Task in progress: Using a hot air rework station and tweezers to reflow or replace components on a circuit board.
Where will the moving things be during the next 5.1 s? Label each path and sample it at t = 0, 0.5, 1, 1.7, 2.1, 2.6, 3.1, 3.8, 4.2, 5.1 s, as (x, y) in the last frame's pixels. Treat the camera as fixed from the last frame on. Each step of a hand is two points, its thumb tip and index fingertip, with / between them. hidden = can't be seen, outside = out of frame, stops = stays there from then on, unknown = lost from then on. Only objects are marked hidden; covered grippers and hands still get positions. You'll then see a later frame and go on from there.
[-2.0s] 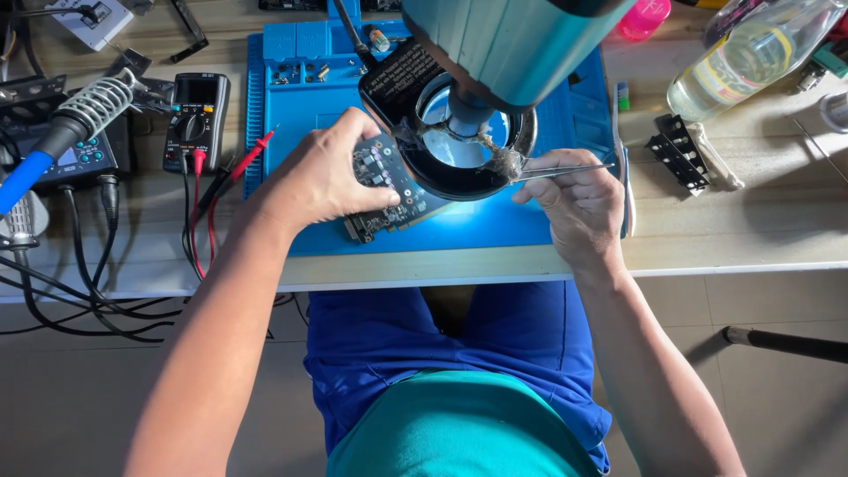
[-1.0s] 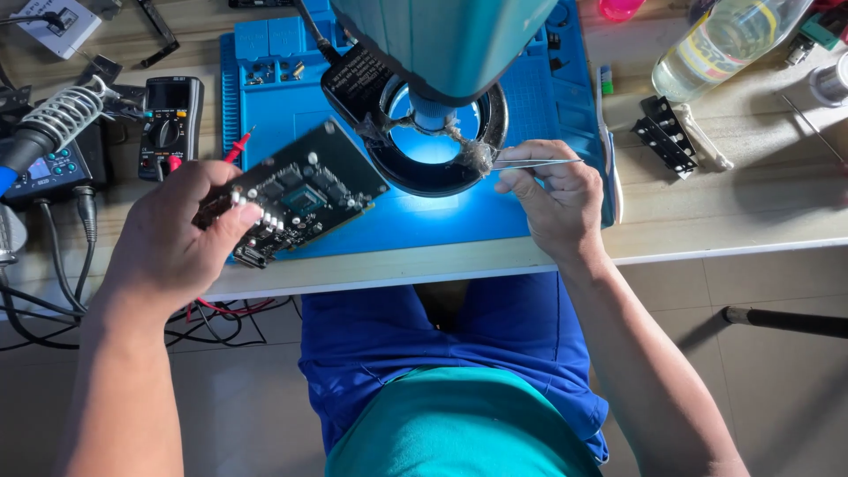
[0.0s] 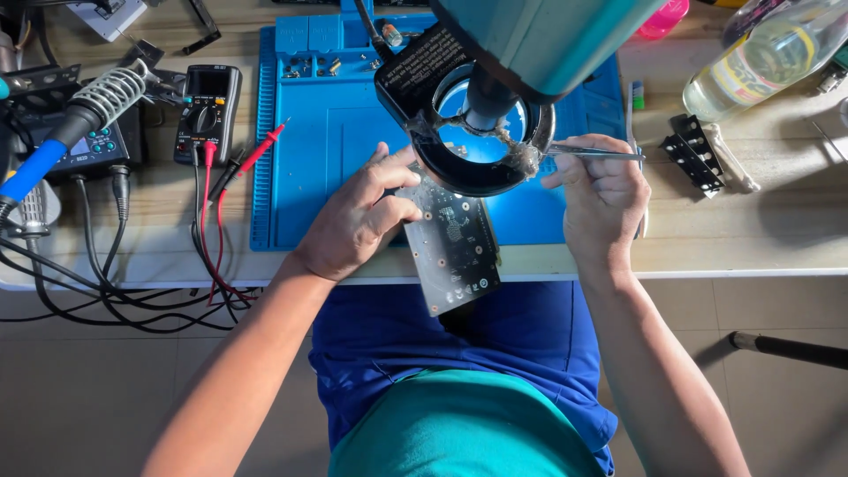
black graphics card circuit board: (445, 236) (442, 217) (437, 219) (461, 220) (465, 226) (466, 240) (465, 241) (465, 239) (465, 249) (465, 249)
left hand: (419, 212)/(415, 213) (394, 190)/(402, 198) (479, 308)/(411, 214) (487, 300)/(439, 214) (488, 300)/(441, 222) (486, 318)/(441, 233) (490, 321)/(442, 234) (486, 323)/(443, 234) outside (529, 98)/(502, 18)
right hand: (564, 155)/(565, 146) (566, 153)/(569, 145) (557, 157)/(564, 145) (559, 155)/(568, 143) (563, 153)/(572, 141) (569, 154)/(571, 143) (573, 154)/(574, 139) (565, 158)/(565, 144) (557, 155)/(555, 151) (553, 161)/(547, 167)

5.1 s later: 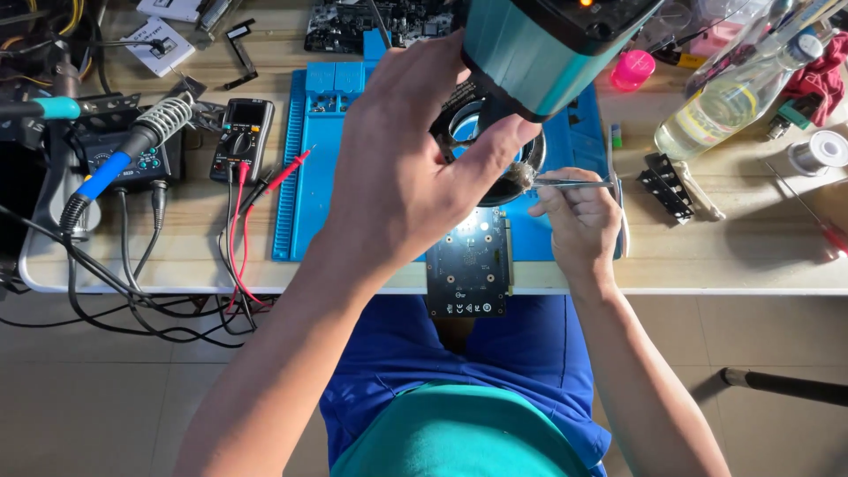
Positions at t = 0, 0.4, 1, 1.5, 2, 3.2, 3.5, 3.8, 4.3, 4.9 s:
metal tweezers: (572, 183) (565, 184) (565, 185) (565, 184) (563, 193) (525, 186) (530, 187) (540, 188) stops
left hand: (525, 122)/(506, 66) (529, 113)/(510, 113) (531, 115)/(510, 113) (529, 113)/(509, 111) (403, 192)/(389, 175) (431, 192)/(435, 189) (427, 206)/(438, 203) (423, 215)/(442, 209) (426, 213)/(439, 204) (430, 223)/(437, 224)
right hand: (544, 187)/(539, 192) (540, 188)/(535, 191) (540, 188)/(532, 198) (540, 188)/(532, 199) (534, 195)/(532, 193) (497, 189)/(510, 197) (499, 195)/(508, 203) (508, 196)/(510, 198) (512, 199)/(520, 194) (507, 199)/(515, 203)

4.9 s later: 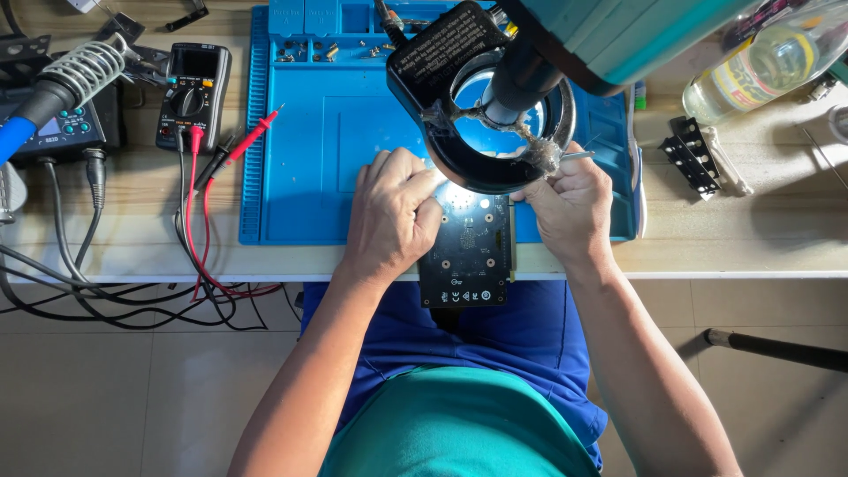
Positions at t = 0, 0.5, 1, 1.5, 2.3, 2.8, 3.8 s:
metal tweezers: (558, 159) (556, 157) (561, 157) (560, 156) (561, 138) (552, 142) (553, 144)
left hand: (423, 198)/(432, 199) (428, 201)/(425, 209) (421, 194)/(414, 205) (428, 184)/(426, 191) (440, 181)/(435, 160) stops
right hand: (514, 170)/(523, 175) (523, 172)/(531, 165) (531, 171)/(537, 159) (529, 170)/(530, 155) (526, 153)/(529, 138) stops

